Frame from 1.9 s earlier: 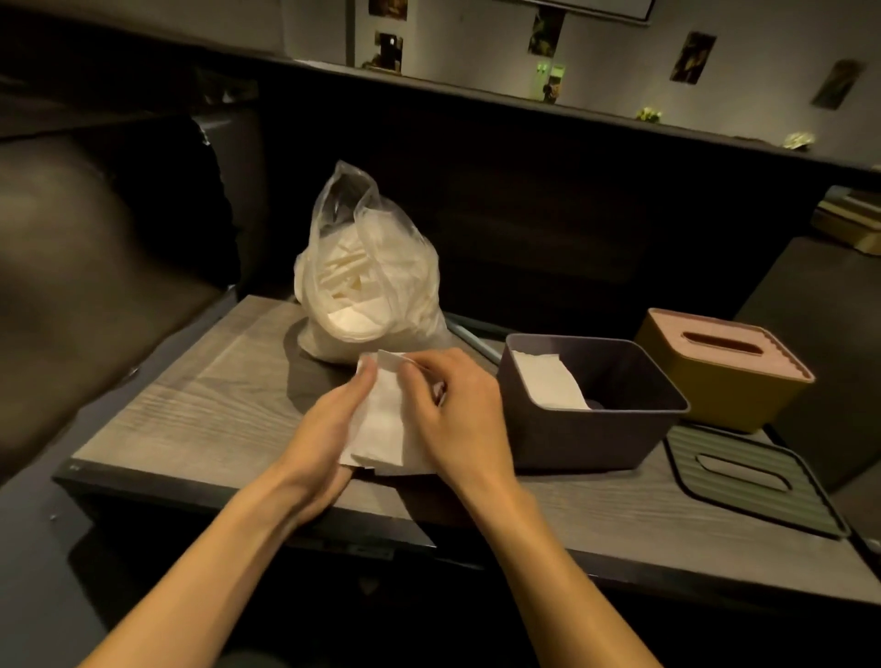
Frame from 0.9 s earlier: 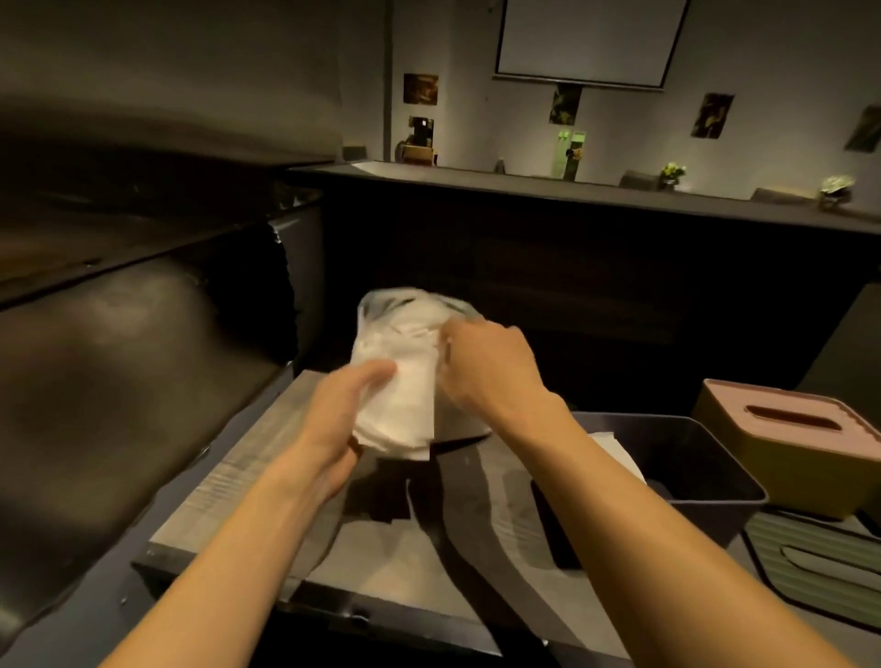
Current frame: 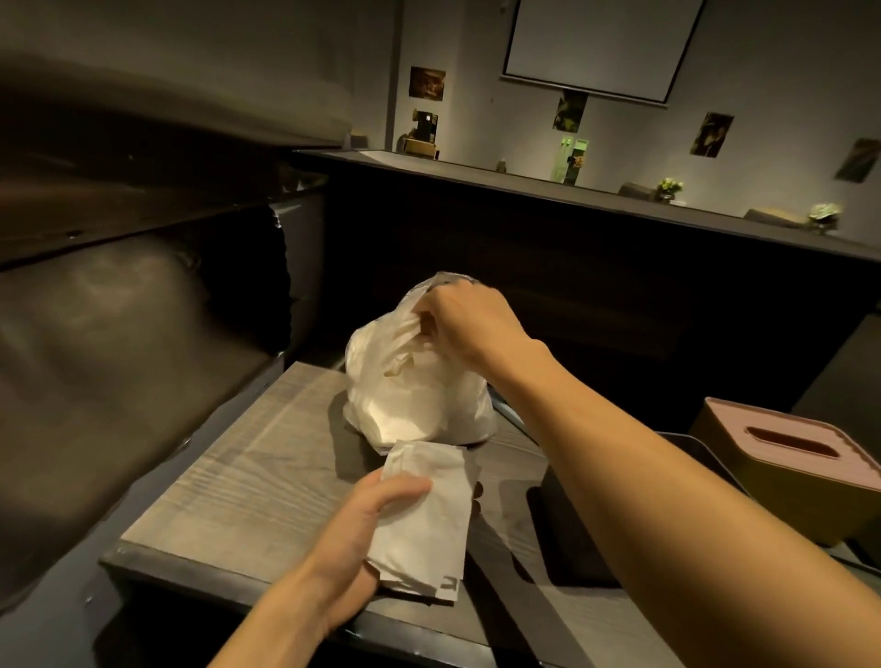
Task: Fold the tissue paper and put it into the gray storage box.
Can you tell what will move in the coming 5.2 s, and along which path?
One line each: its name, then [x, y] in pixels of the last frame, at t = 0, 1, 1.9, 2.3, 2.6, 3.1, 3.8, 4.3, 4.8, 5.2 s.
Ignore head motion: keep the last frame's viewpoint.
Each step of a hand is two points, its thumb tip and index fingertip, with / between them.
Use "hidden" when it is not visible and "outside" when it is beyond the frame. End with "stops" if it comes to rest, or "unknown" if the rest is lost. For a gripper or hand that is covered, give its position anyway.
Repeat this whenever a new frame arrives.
stack of white tissues: [424, 521] [438, 505] [463, 502] [464, 489] [459, 504] [450, 503] [456, 497] [472, 494] [630, 449] [639, 450]
left hand: [441, 494]/[443, 471] [419, 463]/[445, 458] [428, 503]/[425, 448] [435, 487]/[401, 411] [430, 521]/[410, 419] [414, 511]/[408, 433] [435, 504]/[424, 434] [447, 498]/[410, 424] [591, 426]/[567, 349] [635, 403]/[633, 350]
right hand: [427, 315]/[420, 322] [471, 468]/[482, 419] [480, 508]/[501, 443] [486, 514]/[534, 425] [482, 526]/[520, 430] [484, 517]/[498, 449] [484, 504]/[497, 453] [512, 495]/[513, 461] [675, 463]/[687, 399] [671, 476]/[693, 418]

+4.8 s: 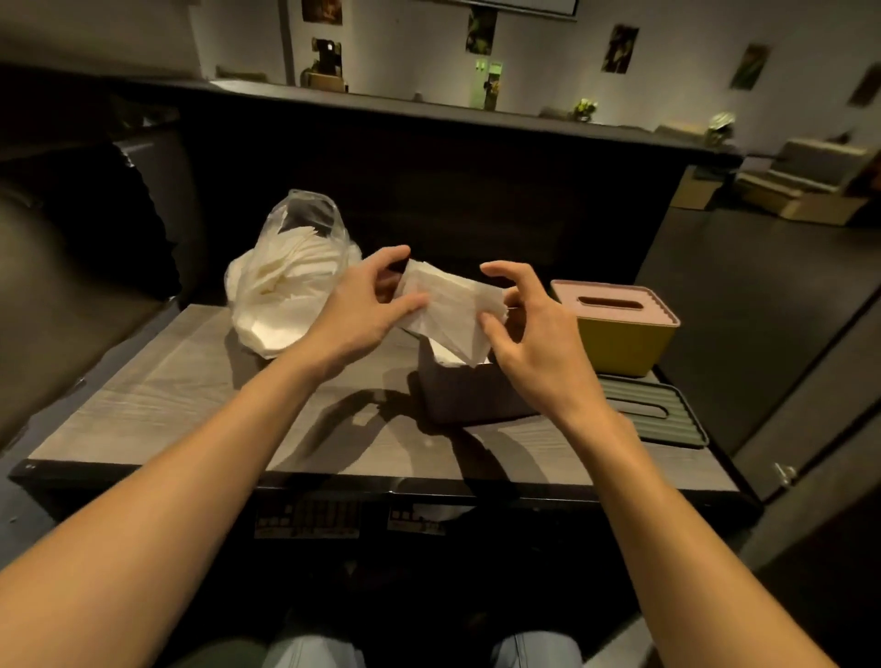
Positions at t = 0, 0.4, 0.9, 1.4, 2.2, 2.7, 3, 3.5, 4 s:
stack of white tissues: [452, 310] [474, 316] [456, 343] stops
stack of white tissues: hidden hidden hidden hidden hidden hidden [281, 304] [262, 278] [253, 320]
clear plastic bag of tissues: [288, 281] [288, 281] [288, 281] [288, 281] [305, 265] [297, 271] stops
left hand: [425, 299]/[406, 242] [472, 281]/[473, 241] [461, 322]/[466, 290] [456, 316]/[462, 308] [281, 310]/[292, 310] [253, 331]/[278, 293] [270, 316]/[257, 315] [266, 321]/[261, 290] [237, 283]/[267, 284]
right hand: [480, 312]/[485, 262] [491, 329]/[507, 283] [481, 344]/[476, 334] [458, 352]/[453, 372] [294, 336]/[280, 308] [287, 317]/[278, 302] [277, 304]/[293, 303] [281, 277]/[279, 283] [267, 302]/[264, 319]

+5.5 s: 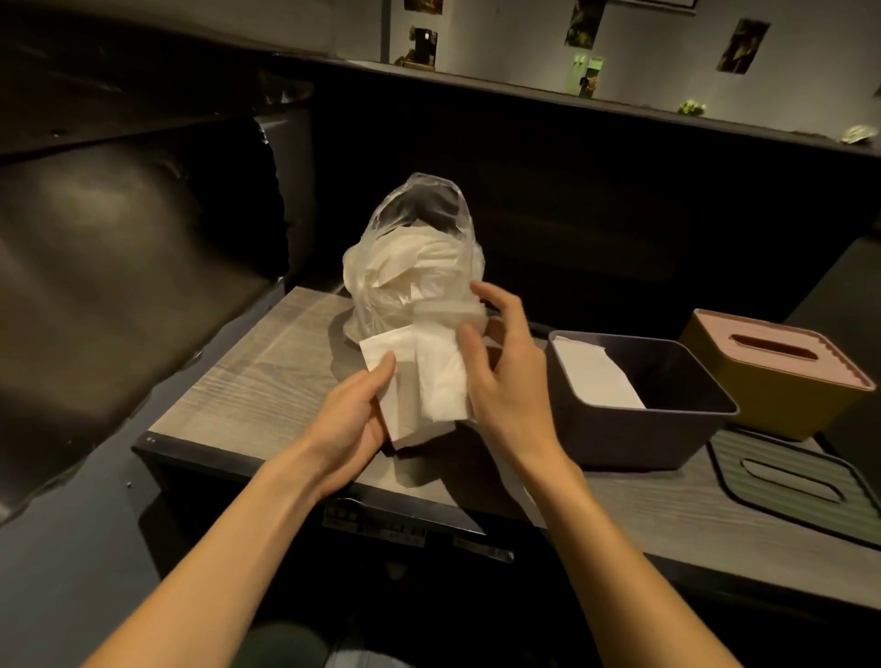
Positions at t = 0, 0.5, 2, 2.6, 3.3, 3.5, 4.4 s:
stack of white tissues: [423, 377] [409, 384] [451, 386] [457, 394] [632, 340] [641, 346] [628, 383]
left hand: [393, 356]/[422, 356] [394, 349]/[426, 353] [409, 391]/[389, 318] [417, 389]/[392, 334] [561, 309]/[547, 260] [596, 296]/[591, 258] [607, 338]/[606, 326]
right hand: [465, 322]/[474, 281] [446, 368]/[464, 321] [474, 391]/[492, 338] [481, 393]/[480, 368] [646, 336]/[646, 312] [645, 363]/[662, 318] [631, 380]/[614, 371]

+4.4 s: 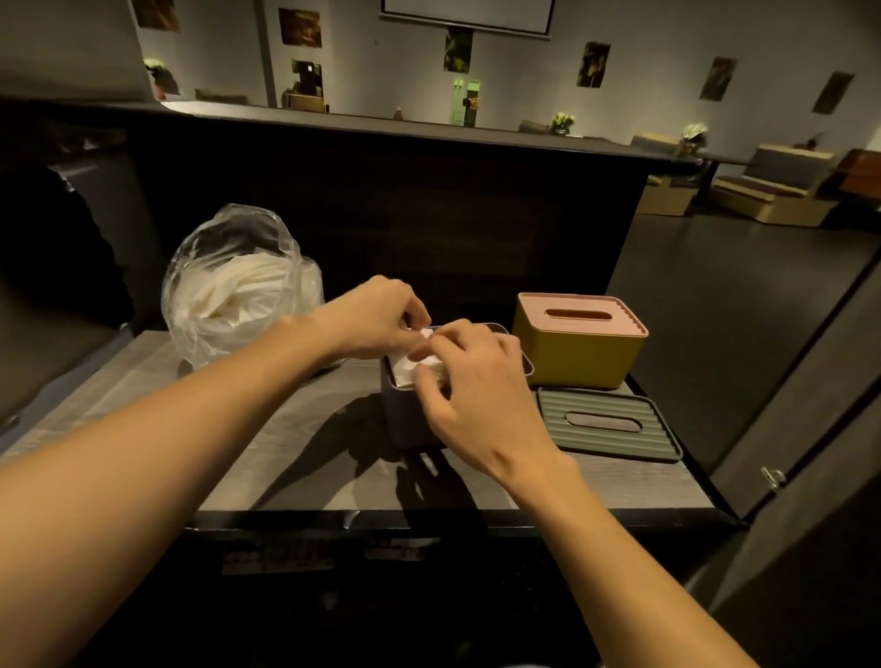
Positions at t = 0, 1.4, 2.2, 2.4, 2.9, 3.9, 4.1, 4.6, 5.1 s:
stack of white tissues: [413, 364] [388, 353] stops
stack of white tissues: hidden hidden hidden hidden [255, 312] [252, 405] [266, 402] [271, 404] [258, 413]
clear plastic bag of tissues: [238, 291] [221, 305] [234, 312] [232, 310] [197, 294] stops
left hand: [425, 329]/[427, 319] [226, 295]/[232, 265] [243, 334]/[210, 261] [242, 308]/[197, 238] [246, 291]/[272, 282] [275, 419]/[280, 389] [272, 417]/[276, 382] [277, 403]/[283, 378] [260, 380]/[292, 370]
right hand: [420, 361]/[417, 356] [240, 293]/[239, 275] [216, 268]/[227, 292] [221, 234]/[230, 248] [281, 253]/[268, 257] [362, 356]/[342, 343] [317, 362]/[302, 362] [314, 357]/[339, 335] [279, 377]/[281, 342]

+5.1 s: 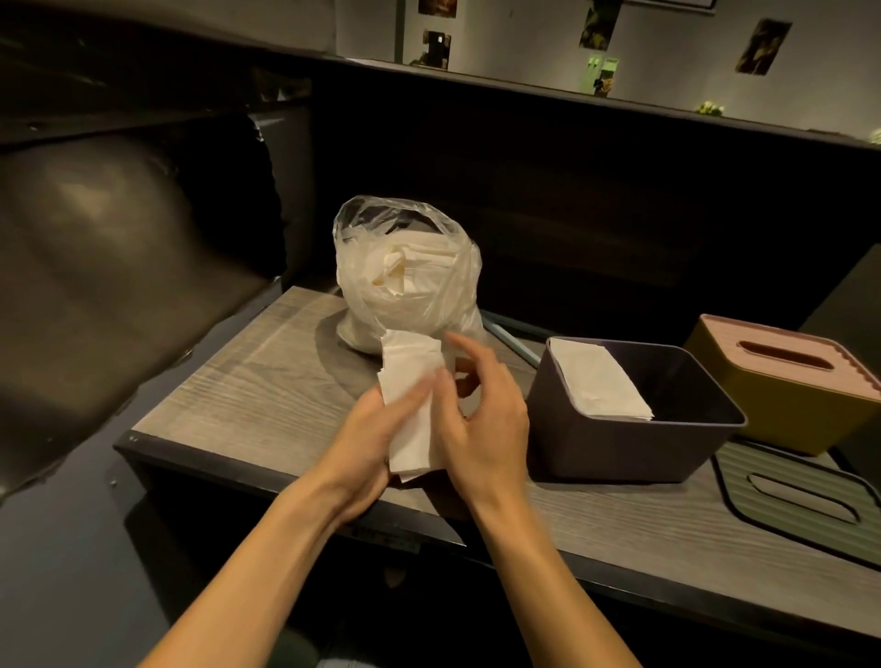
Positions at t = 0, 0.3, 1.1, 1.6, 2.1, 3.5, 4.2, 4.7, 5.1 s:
stack of white tissues: [414, 402] [429, 413] [410, 411] [412, 407] [413, 408] [377, 386] [396, 386] [400, 390] [399, 393]
left hand: [425, 369]/[449, 361] [451, 421]/[452, 396] [405, 360]/[445, 365] [415, 375]/[433, 370] [414, 379]/[432, 372] [378, 362]/[383, 352] [365, 348]/[402, 341] [427, 400]/[425, 362] [416, 383]/[420, 362]
right hand: [442, 368]/[450, 331] [446, 349]/[435, 349] [422, 361]/[417, 357] [392, 255]/[418, 234] [436, 256]/[437, 272] [429, 430]/[434, 396] [475, 360]/[473, 337] [451, 338]/[439, 328] [472, 265]/[457, 251]

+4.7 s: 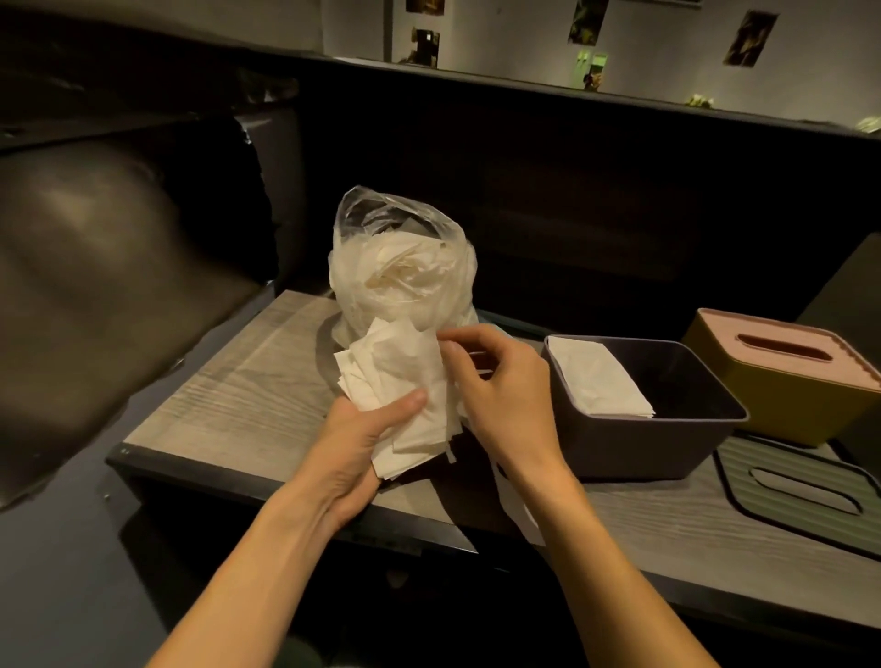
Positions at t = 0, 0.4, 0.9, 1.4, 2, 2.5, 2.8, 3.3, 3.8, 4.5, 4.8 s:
stack of white tissues: [399, 394] [398, 398] [401, 397] [389, 391] [425, 396] [428, 396] [426, 400] [417, 399] [485, 378] [665, 363] [645, 386]
left hand: [426, 403]/[423, 365] [415, 387]/[418, 365] [404, 379]/[418, 371] [384, 365]/[409, 361] [419, 427]/[360, 325] [414, 351]/[385, 318] [410, 420]/[386, 336] [403, 416]/[371, 339] [456, 374]/[407, 294] [675, 328]/[672, 290] [660, 359]/[669, 315]
right hand: [450, 340]/[437, 330] [469, 266]/[453, 252] [435, 389]/[452, 360] [409, 417]/[441, 355] [439, 426]/[470, 338] [433, 417]/[478, 333] [442, 416]/[490, 334] [449, 412]/[463, 350] [525, 385]/[521, 347] [699, 383]/[687, 350] [678, 401]/[665, 380]

